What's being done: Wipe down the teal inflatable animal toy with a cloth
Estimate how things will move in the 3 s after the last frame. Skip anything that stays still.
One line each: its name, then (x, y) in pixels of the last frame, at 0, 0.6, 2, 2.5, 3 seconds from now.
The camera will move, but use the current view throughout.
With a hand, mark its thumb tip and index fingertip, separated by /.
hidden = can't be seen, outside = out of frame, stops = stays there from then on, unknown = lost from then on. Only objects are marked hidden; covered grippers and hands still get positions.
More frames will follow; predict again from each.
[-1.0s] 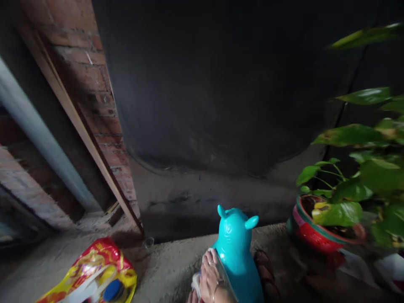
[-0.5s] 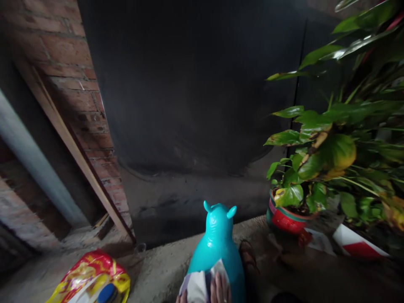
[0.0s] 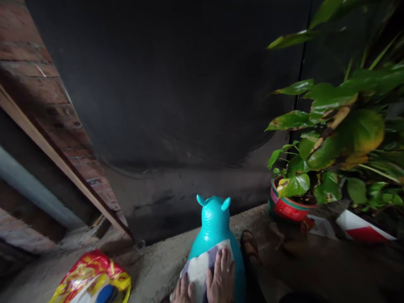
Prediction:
white and purple cloth: (203, 269) (207, 261) (192, 264) (198, 267) (203, 270)
right hand: (208, 266)/(214, 250) (211, 254)/(221, 238) (184, 263)/(187, 249) unknown

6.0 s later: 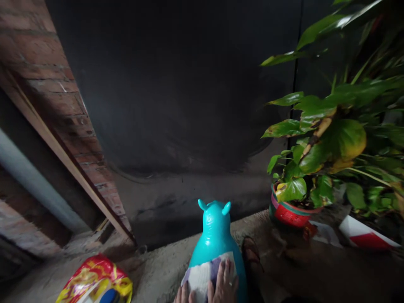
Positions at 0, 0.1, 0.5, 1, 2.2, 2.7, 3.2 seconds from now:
white and purple cloth: (205, 278) (204, 271) (207, 263) (210, 284) (194, 270) (204, 289) (206, 265)
right hand: (210, 273)/(217, 259) (212, 267)/(219, 250) (213, 256)/(223, 241) (216, 290)/(227, 274) (188, 268)/(190, 259) unknown

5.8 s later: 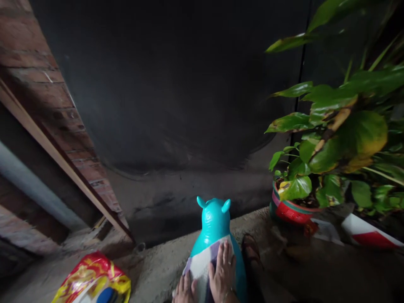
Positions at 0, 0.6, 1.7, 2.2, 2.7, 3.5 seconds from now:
white and purple cloth: (204, 268) (207, 264) (193, 278) (203, 281) (206, 272) (209, 283)
left hand: (191, 284)/(187, 273) (194, 277)/(191, 267) (195, 296)/(194, 285) unknown
right hand: (213, 260)/(222, 245) (214, 257)/(224, 241) (188, 271)/(188, 255) (205, 287)/(209, 270) (213, 264)/(223, 247) (217, 287)/(226, 270)

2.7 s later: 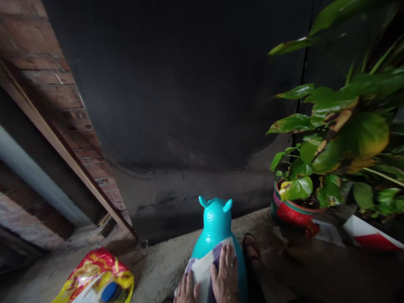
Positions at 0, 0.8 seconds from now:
white and purple cloth: (206, 269) (210, 280)
right hand: (213, 261)/(224, 245) (217, 284)/(227, 268)

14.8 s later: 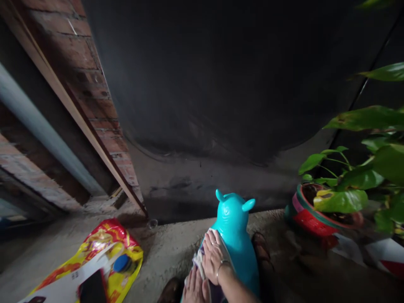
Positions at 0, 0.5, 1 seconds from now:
white and purple cloth: (203, 263) (209, 262) (220, 268)
left hand: (199, 281)/(199, 270) (232, 231)/(227, 222) unknown
right hand: (202, 254)/(203, 238) (206, 254)/(211, 243) (234, 240)/(239, 231)

